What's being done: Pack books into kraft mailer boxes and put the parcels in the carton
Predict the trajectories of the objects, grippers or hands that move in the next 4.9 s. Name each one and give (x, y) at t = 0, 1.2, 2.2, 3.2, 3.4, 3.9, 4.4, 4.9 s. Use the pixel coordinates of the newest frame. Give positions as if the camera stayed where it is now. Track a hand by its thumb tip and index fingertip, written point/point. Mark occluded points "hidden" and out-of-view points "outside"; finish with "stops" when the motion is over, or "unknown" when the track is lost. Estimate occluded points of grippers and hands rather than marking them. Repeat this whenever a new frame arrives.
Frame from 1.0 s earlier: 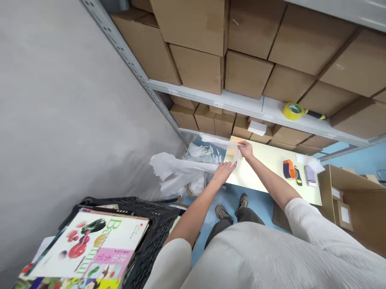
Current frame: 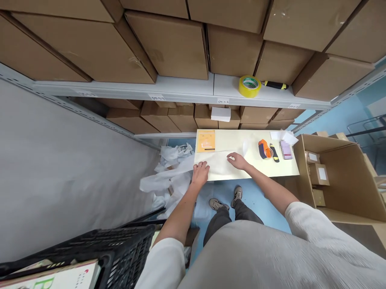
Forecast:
white foam wrap sheet: (208, 165) (217, 158) (200, 160) (199, 153) (199, 153) (199, 153) (199, 153) (206, 155)
small orange book: (206, 141) (206, 141) (206, 141) (206, 140) (208, 137) (219, 155) (227, 159) (226, 161)
left hand: (206, 172)/(210, 169) (210, 170)/(208, 161) (207, 168)/(206, 158) (206, 166)/(204, 156) (210, 169)/(206, 158) (211, 166)/(205, 155) (221, 169)/(220, 158) (221, 173)/(222, 162)

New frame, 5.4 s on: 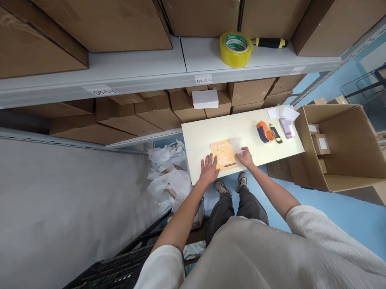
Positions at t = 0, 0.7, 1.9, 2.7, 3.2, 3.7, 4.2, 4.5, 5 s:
white foam wrap sheet: (200, 157) (199, 159) (209, 153) (201, 154) (198, 158) (199, 158) (207, 152) (207, 152) (198, 154)
small orange book: (223, 155) (222, 151) (236, 141) (224, 142) (219, 146) (221, 148) (235, 141) (236, 140) (238, 139)
left hand: (218, 168)/(216, 157) (218, 168)/(225, 155) (239, 156)/(240, 147) (225, 155)/(224, 154) (214, 160)/(214, 154) (218, 160)/(216, 151) (232, 157)/(233, 147) (231, 156)/(233, 148) (231, 153)/(230, 144)
right hand: (237, 154)/(240, 150) (230, 162)/(225, 161) (241, 143)/(243, 143) (219, 147)/(224, 144) (212, 152)/(215, 150) (229, 149)/(229, 146) (242, 144)/(241, 141) (244, 144)/(242, 141) (272, 134)/(270, 131)

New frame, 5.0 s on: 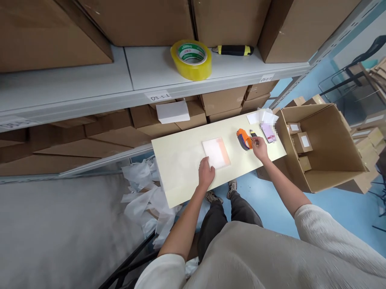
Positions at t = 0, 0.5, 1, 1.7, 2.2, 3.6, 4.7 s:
black and yellow utility knife: (255, 138) (255, 138) (256, 130) (212, 154) (201, 153) (198, 163) (205, 179)
left hand: (212, 167)/(210, 156) (211, 167)/(208, 156) (212, 164)/(210, 155) (196, 167)/(197, 158) (192, 165)/(190, 153) (192, 164)/(189, 152) (196, 177)/(192, 164)
right hand: (253, 143)/(251, 139) (257, 144)/(256, 140) (257, 135)/(254, 130) (211, 156)/(214, 156) (202, 157)/(203, 157) (198, 169)/(201, 167) (206, 186)/(209, 183)

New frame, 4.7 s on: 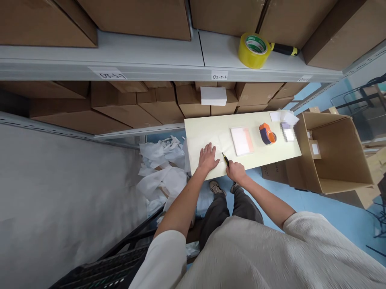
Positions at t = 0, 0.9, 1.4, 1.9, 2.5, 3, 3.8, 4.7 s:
black and yellow utility knife: (227, 161) (229, 169) (239, 147) (252, 137) (284, 95) (284, 60) (287, 61) (287, 61)
right hand: (228, 167)/(230, 166) (233, 175)/(233, 174) (240, 150)/(240, 154) (252, 140)/(252, 144) (288, 99)/(277, 98) (291, 68)/(284, 61) (238, 137)/(232, 132) unknown

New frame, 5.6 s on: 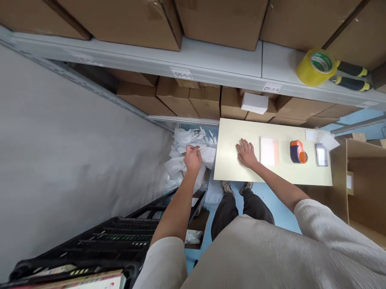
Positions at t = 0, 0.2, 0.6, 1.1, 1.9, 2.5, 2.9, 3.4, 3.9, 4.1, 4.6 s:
white foam wrap sheet: (202, 158) (193, 160) (181, 169) (177, 168) (188, 164) stops
small orange book: (270, 152) (270, 152) (270, 152) (270, 152) (270, 152) (270, 152) (267, 149) (268, 149) (260, 149) (252, 150) (244, 148)
left hand: (198, 151)/(201, 148) (185, 156)/(187, 151) (164, 168)/(166, 162) (168, 182)/(161, 177) (187, 171)/(178, 161) (245, 152)/(248, 142) (262, 156)/(265, 151) (261, 155)/(263, 151) (239, 147)/(239, 145) (234, 148)/(235, 146) (236, 155)/(235, 149)
right hand: (239, 155)/(236, 145) (217, 163)/(212, 159) (196, 173)/(190, 168) (193, 175)/(187, 170) (207, 167)/(201, 164) (254, 154)/(250, 148) (272, 157)/(271, 150) (277, 149)/(276, 145) (265, 150)/(263, 148) (262, 152)/(261, 149) (254, 155)/(254, 152)

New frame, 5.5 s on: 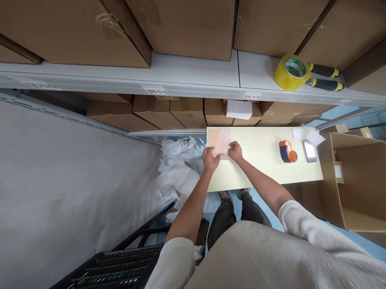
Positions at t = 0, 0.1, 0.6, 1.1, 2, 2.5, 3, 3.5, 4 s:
small orange book: (220, 143) (220, 143) (227, 147) stops
left hand: (217, 155)/(215, 147) (218, 157)/(216, 149) (217, 160)/(217, 152) (225, 185)/(222, 174) outside outside unknown
right hand: (230, 150)/(228, 144) (230, 150)/(228, 145) (234, 155)/(230, 150) (241, 171)/(234, 168) outside outside outside outside unknown

